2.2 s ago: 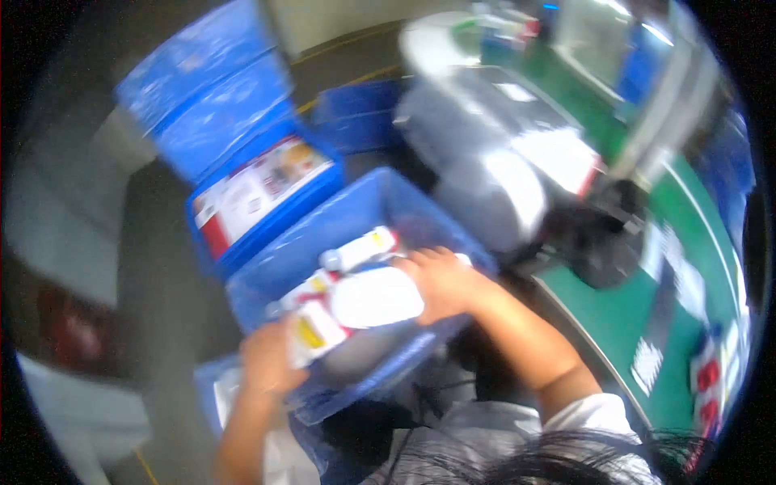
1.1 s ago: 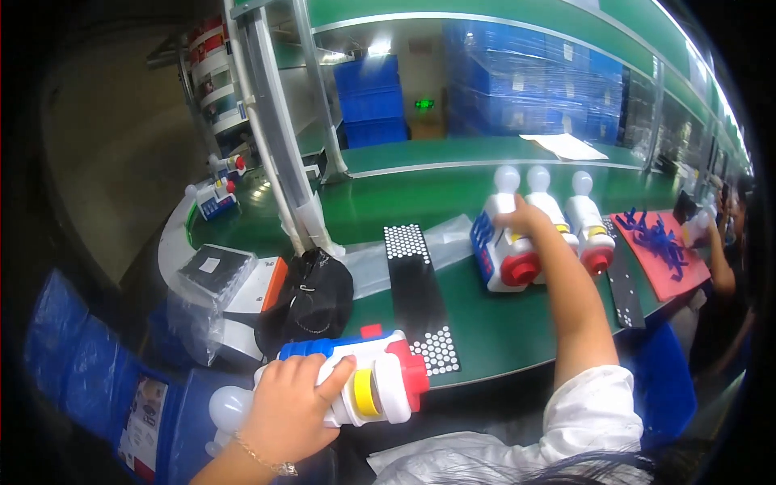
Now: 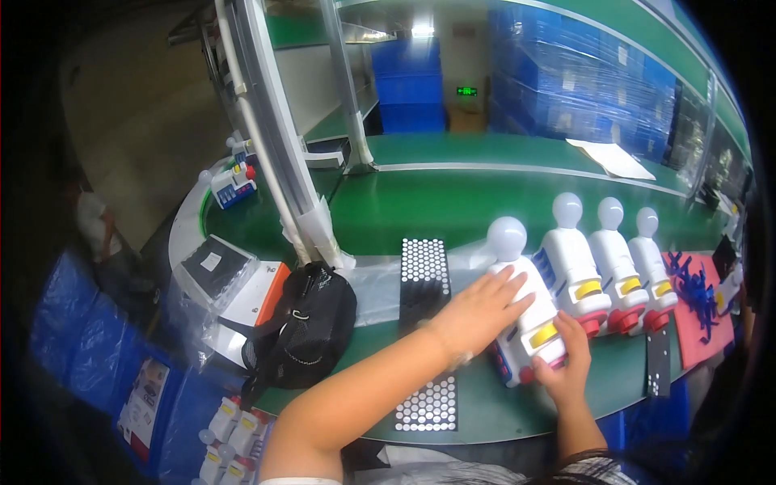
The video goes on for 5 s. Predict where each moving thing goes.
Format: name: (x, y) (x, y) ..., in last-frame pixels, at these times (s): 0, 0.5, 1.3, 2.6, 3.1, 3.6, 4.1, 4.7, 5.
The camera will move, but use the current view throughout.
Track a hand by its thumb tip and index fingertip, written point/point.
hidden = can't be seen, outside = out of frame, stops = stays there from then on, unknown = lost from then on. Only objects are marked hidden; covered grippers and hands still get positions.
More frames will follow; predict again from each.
white and blue toy with bulb: (524, 318) (522, 300) stops
white and blue toy with bulb: hidden (230, 436) (259, 437) (519, 412) (621, 357) (622, 347) (629, 355) stops
white and blue toy with bulb: hidden (219, 477) (251, 483) (225, 482) (256, 454) (297, 453) (300, 457) (348, 406) (396, 371)
black strip of adhesive dots: (426, 318) (426, 318) (426, 318) (426, 318) (426, 318) (426, 318) (426, 318) (430, 371) (434, 402)
left hand: (501, 321)/(530, 295) outside/(214, 474) (245, 483)/(241, 475) outside/(200, 478) (249, 473)/(229, 449) (277, 471)/(270, 445) (285, 477)/(276, 440) (327, 437)/(323, 358) (384, 380)/(384, 328)
right hand: (533, 362)/(558, 321) (384, 433)/(384, 414) (259, 433)/(246, 427) (555, 457)/(568, 387) (643, 394)/(656, 319) (648, 368)/(649, 314) (474, 464)/(465, 431) (480, 452)/(464, 452) (474, 461)/(458, 461)

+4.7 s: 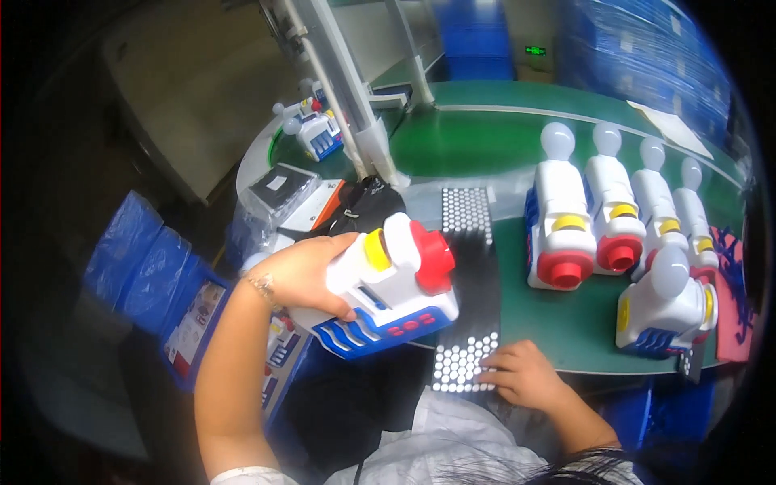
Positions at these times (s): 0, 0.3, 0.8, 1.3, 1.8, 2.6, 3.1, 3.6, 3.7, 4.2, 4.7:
white and blue toy with bulb: (559, 224) (559, 224) (559, 224) (559, 224) (559, 224) (559, 224) (562, 233) (288, 354) (262, 361) (238, 338) (309, 353)
white and blue toy with bulb: (376, 291) (433, 267) (451, 245) (419, 217) (210, 323) (295, 362) (288, 347) stops
white and blue toy with bulb: (318, 133) (318, 133) (318, 133) (318, 133) (318, 133) (318, 133) (318, 133) (318, 133) (318, 133) (318, 133) (355, 134)
black strip of adhesive dots: (468, 291) (467, 323) (468, 319) (477, 285) (483, 271) stops
left hand: (348, 314)/(361, 243) (414, 271)/(426, 232) (437, 236)/(450, 230) (409, 245)/(422, 183) (223, 351)/(195, 315) (301, 351)/(297, 352) (264, 314)/(257, 306) (309, 403)/(318, 346) (292, 400)/(282, 352) (251, 365)/(237, 332) (323, 373)/(313, 351)
right hand: (500, 384)/(483, 378) (492, 392)/(476, 387) (486, 389)/(469, 379) (497, 374)/(478, 365) (498, 375)/(511, 345) (564, 296)/(595, 252) (565, 270)/(613, 248) (363, 417)/(321, 371) (337, 414)/(289, 375) (407, 335)/(439, 222) (497, 313)/(550, 246)

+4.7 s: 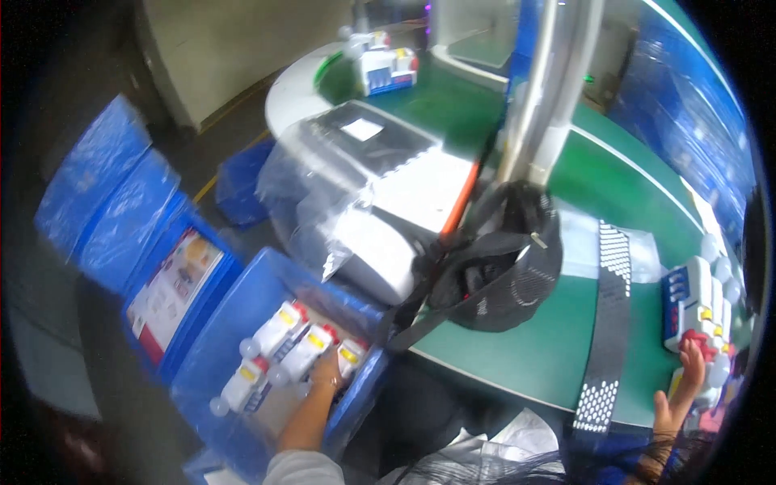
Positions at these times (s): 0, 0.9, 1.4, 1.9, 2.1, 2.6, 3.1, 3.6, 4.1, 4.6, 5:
white and blue toy with bulb: (342, 361) (360, 371) (360, 371) (360, 371) (360, 371) hidden hidden hidden hidden hidden hidden
white and blue toy with bulb: (526, 115) (559, 135) (589, 148) (604, 161) (619, 172) (631, 254) (606, 289) (624, 319) stops
black strip of adhesive dots: (610, 325) (610, 325) (610, 325) (610, 325) (610, 325) (610, 325) (594, 346) (595, 349) (590, 346) (592, 361) (588, 362)
left hand: (344, 376)/(332, 347) (311, 391)/(303, 377) (318, 403)/(310, 383) (341, 395)/(335, 376) (354, 404)/(345, 382) (569, 394)/(582, 365) (551, 433)/(585, 405) (566, 416)/(582, 377) (559, 413)/(559, 419) (579, 425)/(579, 417) (584, 416)/(587, 412)
right hand: (662, 394)/(698, 347) (537, 139)/(562, 113) (589, 154)/(600, 147) (617, 162)/(607, 174) (641, 187)/(625, 185) (679, 256)/(655, 244) (661, 266)/(637, 274) (626, 401)/(632, 383) (576, 441)/(587, 416) (602, 417)/(606, 401) (595, 416)/(603, 406)

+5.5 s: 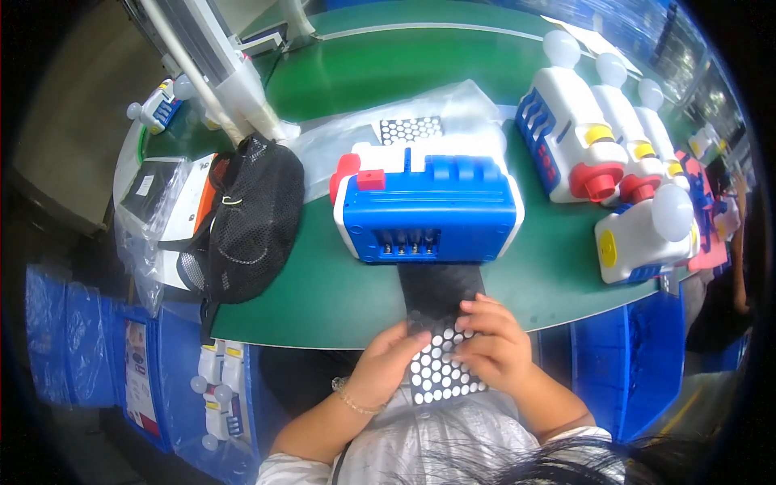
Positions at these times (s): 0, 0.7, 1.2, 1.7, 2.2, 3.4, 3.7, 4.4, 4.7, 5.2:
white and blue toy with bulb: (427, 206) (427, 206) (427, 206) (427, 206) (431, 200) (430, 181) (428, 181) (447, 169) (444, 164) (441, 164)
left hand: (424, 334)/(437, 328) (422, 335)/(411, 349) (414, 322)/(419, 345) (352, 304)/(342, 279) (361, 265)/(387, 243) (364, 250)/(370, 171) (364, 251)/(372, 172) (376, 247)/(364, 144) (376, 243)/(363, 140) (377, 240)/(365, 136)
right hand: (456, 355)/(459, 345) (456, 343)/(477, 308) (441, 338)/(443, 330) (500, 328)/(565, 288) (516, 236)/(578, 178) (514, 144)/(567, 76) (511, 146)/(554, 97) (381, 181)/(370, 99) (375, 171)/(363, 98) (415, 214)/(402, 182)

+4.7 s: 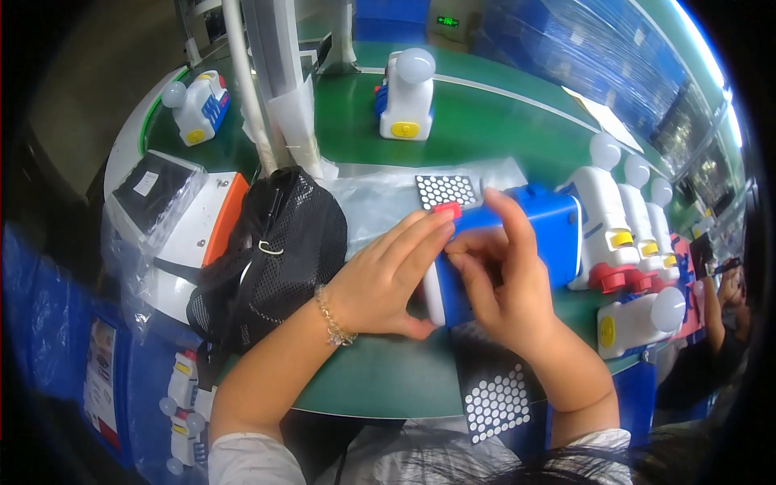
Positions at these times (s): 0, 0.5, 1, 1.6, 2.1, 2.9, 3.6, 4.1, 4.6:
black strip of adhesive dots: (483, 346) (483, 346) (483, 346) (483, 346) (477, 328) (476, 340) stops
right hand: (460, 261)/(481, 192) (484, 305)/(493, 282) (473, 320)/(474, 312) (483, 340)/(478, 318) (470, 412)/(473, 386) (460, 421)/(460, 409) (552, 324)/(553, 313) (567, 275)/(561, 268) (561, 284)/(566, 269)

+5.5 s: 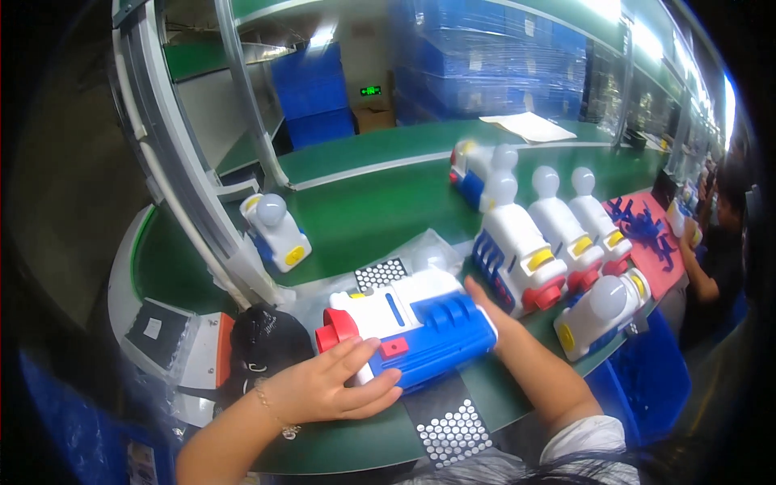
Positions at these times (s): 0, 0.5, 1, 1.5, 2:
white and blue toy with bulb: (410, 330) (383, 201) (412, 192) stops
white and blue toy with bulb: (478, 172) (478, 172) (478, 172) (501, 170) (509, 170)
left hand: (363, 387)/(395, 385) (361, 348)/(338, 307) (387, 375)/(391, 345) (402, 391)/(407, 361) (392, 397)/(398, 367)
right hand: (462, 276)/(428, 295) (396, 202)/(433, 179) (396, 227)/(438, 198) (459, 99)/(453, 89) (514, 171)/(525, 151)

